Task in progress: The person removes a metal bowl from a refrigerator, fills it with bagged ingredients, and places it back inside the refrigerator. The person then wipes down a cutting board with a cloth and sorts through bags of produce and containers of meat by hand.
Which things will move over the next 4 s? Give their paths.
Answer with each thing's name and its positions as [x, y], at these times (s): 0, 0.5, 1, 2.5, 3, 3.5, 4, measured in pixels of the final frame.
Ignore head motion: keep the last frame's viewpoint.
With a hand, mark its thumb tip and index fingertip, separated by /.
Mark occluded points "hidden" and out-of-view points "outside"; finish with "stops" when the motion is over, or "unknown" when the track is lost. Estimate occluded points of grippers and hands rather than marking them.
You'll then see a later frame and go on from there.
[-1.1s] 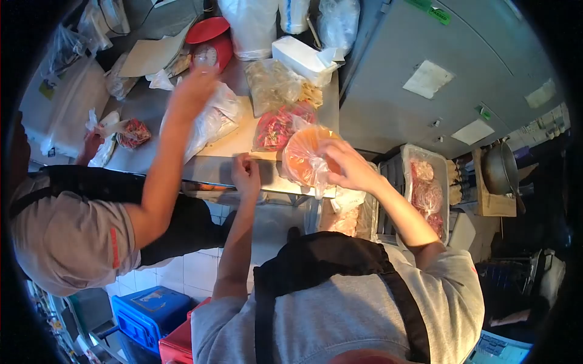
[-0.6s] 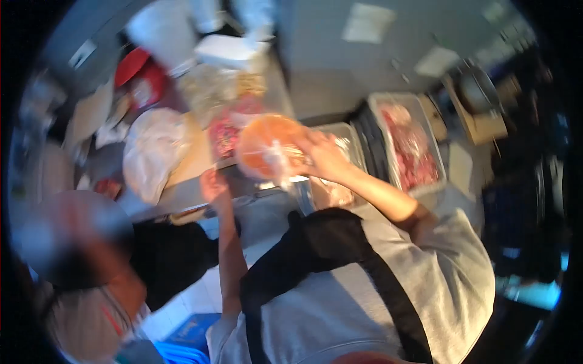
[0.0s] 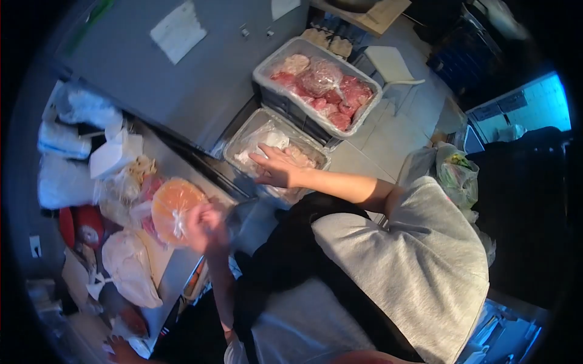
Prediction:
clear bag of pale peeled potatoes: [117, 197] [117, 197] [117, 197] [119, 198] [113, 224] [123, 207] [223, 297]
left hand: [210, 210]/[200, 201] [249, 181]/[244, 172] [250, 181]/[242, 176] [190, 255]/[211, 243] [190, 254]/[207, 244] [211, 251]/[222, 243] [266, 319]/[231, 297]
right hand: [261, 180]/[253, 152] [359, 158]/[361, 155] [354, 141]/[354, 139] [120, 184]/[123, 174] [84, 221]/[86, 214] [51, 179]/[54, 191] [120, 289]/[128, 301]

